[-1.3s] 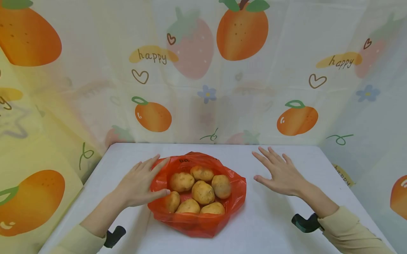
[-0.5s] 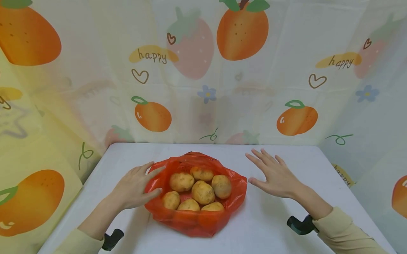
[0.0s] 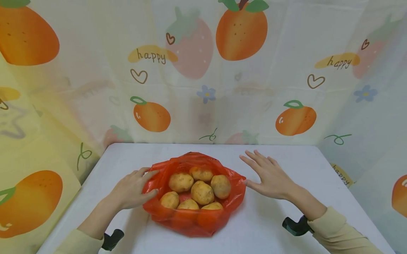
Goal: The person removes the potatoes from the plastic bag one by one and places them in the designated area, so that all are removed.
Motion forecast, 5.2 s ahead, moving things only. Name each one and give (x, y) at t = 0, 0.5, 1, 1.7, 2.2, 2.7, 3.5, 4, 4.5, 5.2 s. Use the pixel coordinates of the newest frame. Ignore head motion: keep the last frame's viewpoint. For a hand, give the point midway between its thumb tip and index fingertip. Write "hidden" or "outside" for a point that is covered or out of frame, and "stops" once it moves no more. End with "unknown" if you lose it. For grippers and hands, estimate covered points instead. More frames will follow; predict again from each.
right hand: (237, 169) (231, 171) (223, 175) (212, 183) (210, 184) (213, 185) stops

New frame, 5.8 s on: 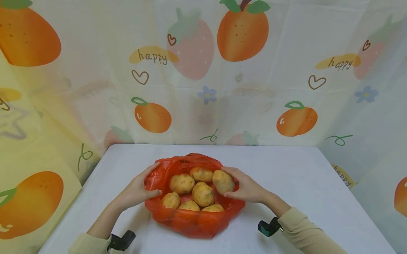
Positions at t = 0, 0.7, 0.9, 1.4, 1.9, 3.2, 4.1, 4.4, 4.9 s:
round brownish potato: (223, 182) (231, 172) (234, 169) (241, 164) (247, 163) (256, 164) stops
right hand: (218, 181) (227, 170) (230, 167) (237, 163) (241, 161) (251, 162) stops

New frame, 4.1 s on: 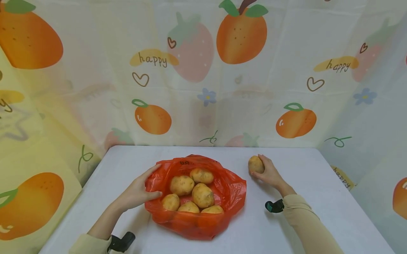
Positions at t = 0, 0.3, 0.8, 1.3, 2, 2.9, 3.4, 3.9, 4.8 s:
right hand: (251, 163) (250, 163) (249, 162) (249, 163) (250, 162) (251, 161) (246, 161) (234, 164) (214, 183)

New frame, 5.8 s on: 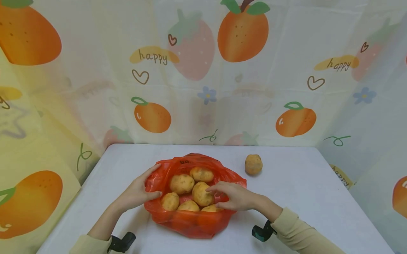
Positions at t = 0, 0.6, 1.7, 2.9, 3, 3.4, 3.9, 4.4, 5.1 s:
oval yellow potato: (212, 211) (212, 211) (212, 211) (211, 216) (211, 216) (213, 213) (214, 208) (216, 204) (222, 195)
right hand: (207, 198) (211, 203) (209, 210) (206, 215) (206, 215) (207, 212) (209, 206) (211, 202) (218, 194)

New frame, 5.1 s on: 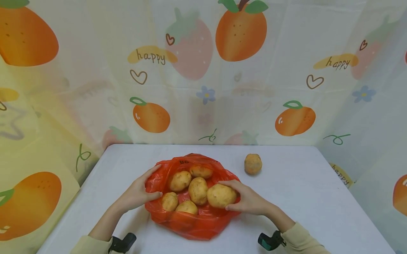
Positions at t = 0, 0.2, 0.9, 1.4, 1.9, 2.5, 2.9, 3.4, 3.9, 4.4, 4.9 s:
oval yellow potato: (221, 195) (224, 192) (238, 179) (248, 172) (257, 168) (266, 165) (271, 163) (275, 162) (275, 162) (273, 163) (272, 164)
right hand: (218, 194) (221, 190) (235, 179) (245, 172) (254, 168) (262, 164) (266, 162) (271, 161) (273, 162) (271, 163) (269, 163)

